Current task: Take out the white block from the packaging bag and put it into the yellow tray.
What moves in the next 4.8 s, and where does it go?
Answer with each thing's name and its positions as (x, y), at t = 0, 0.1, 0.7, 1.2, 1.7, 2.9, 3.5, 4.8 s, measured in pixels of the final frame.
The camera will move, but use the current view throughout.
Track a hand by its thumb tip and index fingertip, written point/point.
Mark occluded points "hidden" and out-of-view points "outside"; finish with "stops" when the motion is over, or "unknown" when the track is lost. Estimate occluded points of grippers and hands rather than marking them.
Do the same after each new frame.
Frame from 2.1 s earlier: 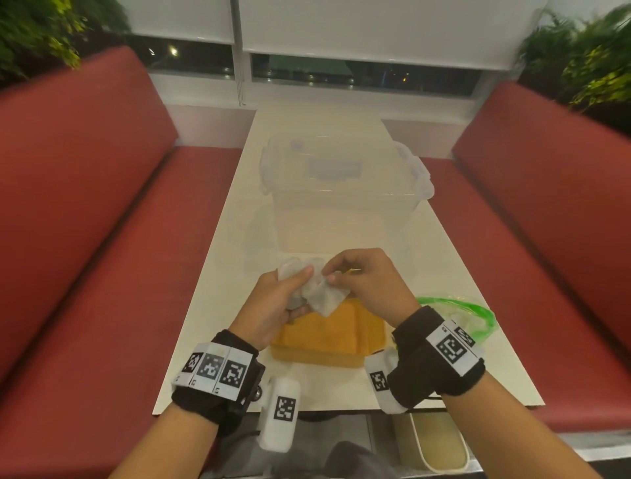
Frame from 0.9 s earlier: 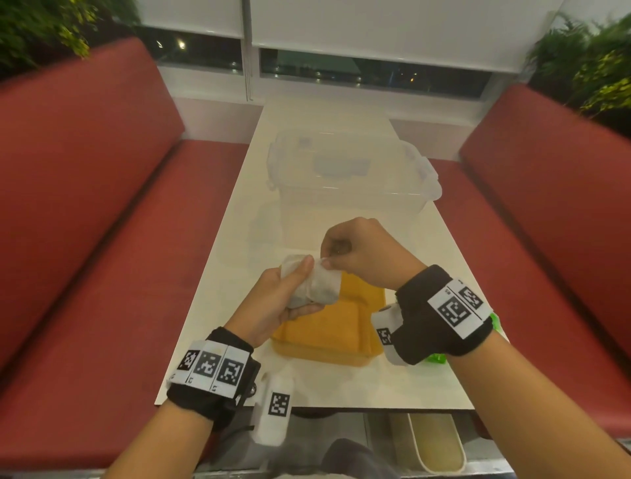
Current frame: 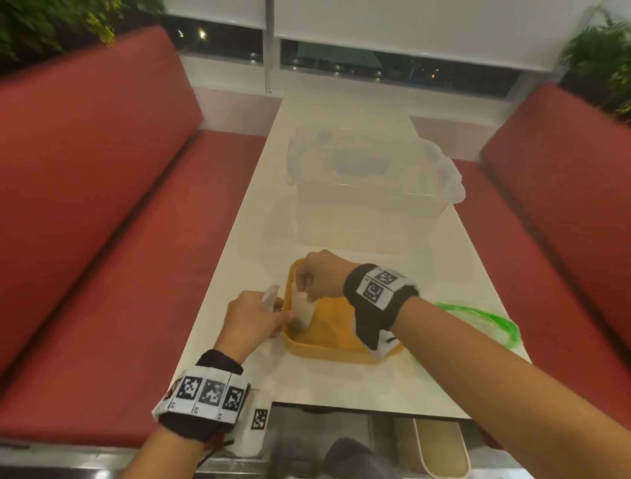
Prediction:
green-rimmed plastic packaging bag: (478, 329) (478, 329) (478, 329) (478, 329) (478, 329) (478, 329) (478, 329) (465, 341)
white block: (269, 297) (271, 299) (257, 296) (303, 285) (312, 297) (304, 325) stops
left hand: (294, 311)/(286, 310) (294, 313)/(288, 312) (263, 290)/(270, 288) (300, 279)/(316, 278) (299, 260)/(322, 270) (295, 309)/(285, 296) (293, 317)/(306, 316) (334, 300)/(333, 267)
right hand: (308, 300)/(304, 292) (307, 303)/(310, 292) (311, 286)/(323, 282) (308, 267)/(306, 262) (316, 274)/(315, 271) (307, 321)/(310, 312) (320, 300)/(319, 308) (494, 348)/(480, 339)

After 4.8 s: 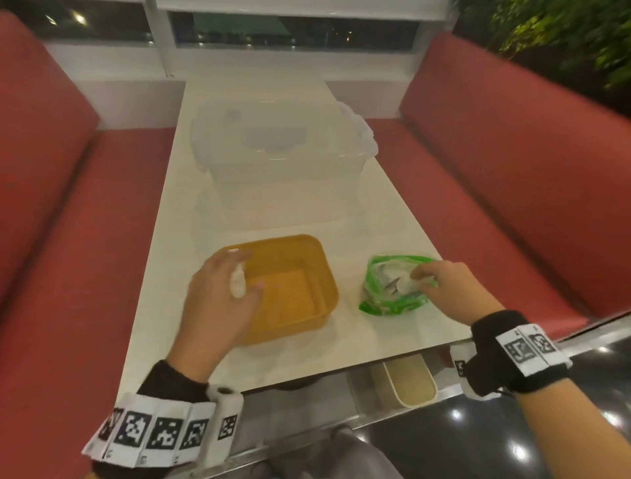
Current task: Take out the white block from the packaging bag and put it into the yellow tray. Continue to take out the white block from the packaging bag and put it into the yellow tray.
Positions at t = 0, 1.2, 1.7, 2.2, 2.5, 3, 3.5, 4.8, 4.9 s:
green-rimmed plastic packaging bag: (396, 284) (420, 273) (412, 274) (416, 270) (412, 272) (409, 275) (416, 269) stops
small bunch of white blocks: hidden hidden hidden hidden (411, 258) (404, 261) (418, 206) (374, 251) (389, 241)
left hand: (263, 279)/(257, 247) (409, 301)/(407, 264) (397, 292)/(393, 250) (394, 289)/(397, 251) (392, 284)/(393, 246) (388, 281)/(389, 248) (371, 201)/(391, 219) (370, 225)/(389, 230) (371, 212)/(403, 225)
right hand: (423, 283)/(412, 279) (403, 286)/(396, 274) (418, 271)/(405, 257) (398, 272)/(395, 269) (411, 265)/(415, 270) (405, 269)/(403, 266) (422, 212)/(416, 202) (419, 217)/(412, 212) (401, 231)/(393, 222)

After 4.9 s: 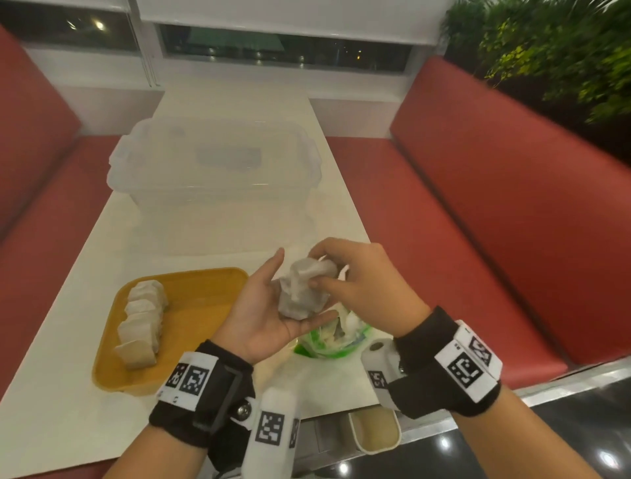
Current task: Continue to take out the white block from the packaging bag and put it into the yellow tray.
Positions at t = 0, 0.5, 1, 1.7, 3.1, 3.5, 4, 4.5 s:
white block: hidden hidden (231, 285) (126, 311) (107, 322) (133, 364) (135, 367) (127, 369)
small bunch of white blocks: (304, 288) (267, 296) (195, 304) (129, 341) (76, 322) (3, 363) (22, 377) (59, 373)
left hand: (288, 253)/(325, 270) (272, 277)/(281, 268) (199, 283)/(228, 280) (143, 292)/(155, 309) (104, 329)/(108, 324) (31, 350)/(40, 337) (52, 364)/(57, 353) (80, 361)/(83, 353)
right hand: (316, 279)/(307, 268) (272, 304)/(277, 280) (224, 285)/(233, 274) (155, 317)/(139, 315) (119, 303)/(122, 301) (134, 349)/(138, 343) (138, 354)/(145, 344) (159, 345)/(162, 345)

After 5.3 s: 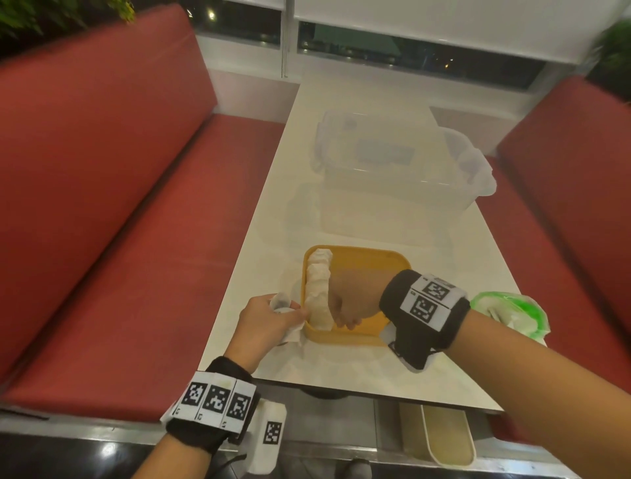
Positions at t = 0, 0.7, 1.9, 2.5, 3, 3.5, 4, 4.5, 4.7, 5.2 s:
white block: hidden hidden (338, 247) (349, 279) (347, 281) (339, 319) (327, 319) (324, 319) stops
small bunch of white blocks: (285, 310) (287, 311) (313, 290) (302, 298) (316, 287) (271, 292) (290, 304) stops
left hand: (305, 310)/(302, 310) (308, 311)/(304, 312) (319, 287)/(337, 275) (310, 289)/(321, 283) (345, 301)/(339, 288) (295, 298)/(289, 289) (310, 308)/(301, 312) (310, 309)/(303, 312) (313, 307)/(304, 313) (314, 309)/(302, 319)
right hand: (342, 315)/(342, 324) (341, 289)/(344, 300) (354, 239)/(341, 237) (359, 265)/(351, 268) (345, 273)/(333, 269) (340, 307)/(331, 304) (322, 305)/(327, 305) (330, 302)/(327, 304) (322, 311)/(332, 308) (338, 324)/(334, 341)

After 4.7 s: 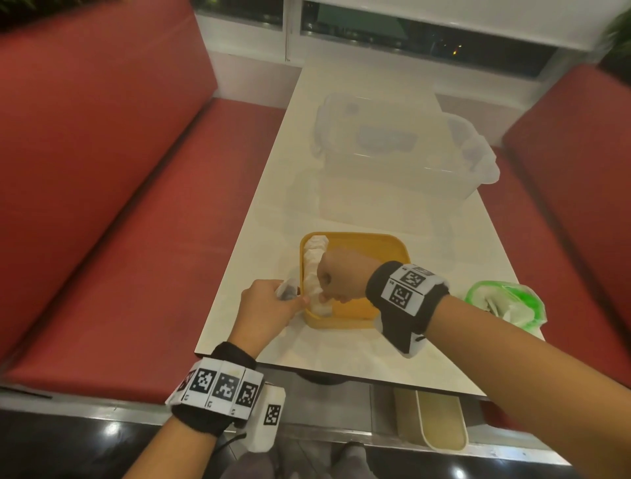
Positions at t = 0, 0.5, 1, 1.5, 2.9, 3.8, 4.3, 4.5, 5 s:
small bunch of white blocks: (287, 289) (288, 292) (289, 292) (293, 292) (333, 260) (355, 260) (355, 258) (358, 257) (357, 266)
left hand: (310, 293)/(301, 298) (311, 295)/(299, 304) (311, 296)/(299, 305) (311, 294)/(299, 303) (335, 263)/(352, 257) (352, 244)/(363, 249) (372, 268)/(375, 255) (344, 244)/(361, 252) (343, 223)/(383, 248)
right hand: (319, 297)/(329, 294) (335, 309)/(330, 326) (336, 311)/(321, 324) (337, 310)/(327, 319) (343, 244)/(336, 235) (372, 242)/(370, 247) (368, 242)/(365, 237) (384, 233)/(386, 232) (358, 248)/(358, 246)

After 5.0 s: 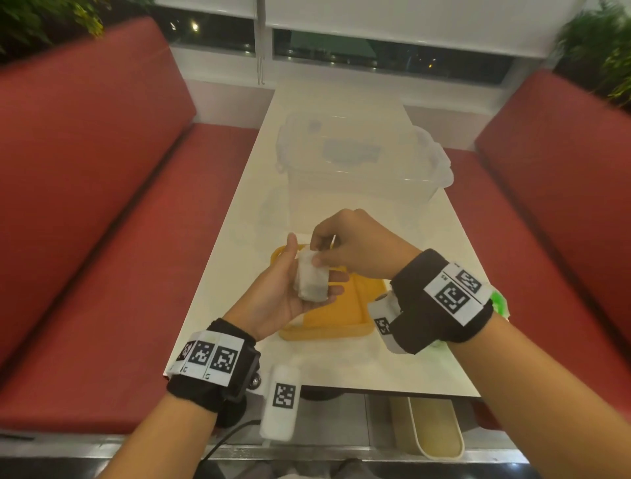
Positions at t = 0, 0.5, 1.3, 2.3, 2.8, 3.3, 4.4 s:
green-rimmed plastic packaging bag: (496, 307) (496, 307) (496, 307) (496, 307) (496, 307) (496, 307) (472, 315)
left hand: (296, 235)/(339, 255) (343, 280)/(339, 271) (301, 306)/(280, 270) (292, 305)/(280, 278) (292, 304)/(283, 278) (291, 298)/(285, 278) (450, 318)/(447, 295)
right hand: (314, 257)/(314, 256) (310, 252)/(301, 246) (321, 252)/(314, 249) (325, 253)/(323, 259) (328, 265)/(332, 262) (340, 257)/(336, 255) (490, 327)/(484, 324)

